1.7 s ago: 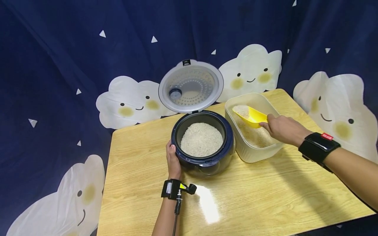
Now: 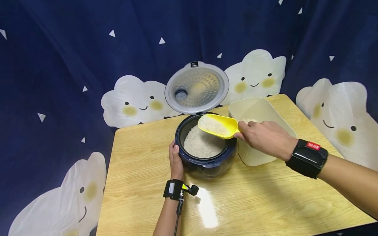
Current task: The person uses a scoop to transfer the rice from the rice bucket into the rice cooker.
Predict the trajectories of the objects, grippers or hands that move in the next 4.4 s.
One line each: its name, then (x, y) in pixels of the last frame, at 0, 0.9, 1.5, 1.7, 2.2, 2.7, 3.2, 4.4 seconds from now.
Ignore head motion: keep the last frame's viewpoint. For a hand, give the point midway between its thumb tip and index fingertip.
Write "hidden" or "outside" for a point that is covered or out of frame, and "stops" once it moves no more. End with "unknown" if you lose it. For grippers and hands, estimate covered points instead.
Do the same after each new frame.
yellow plastic scoop: (221, 127) (208, 124) (207, 118) (207, 119) (210, 124) (214, 136) (226, 174) (221, 204)
right hand: (243, 135) (230, 123) (228, 116) (228, 118) (235, 123) (243, 149) (252, 181) (240, 213)

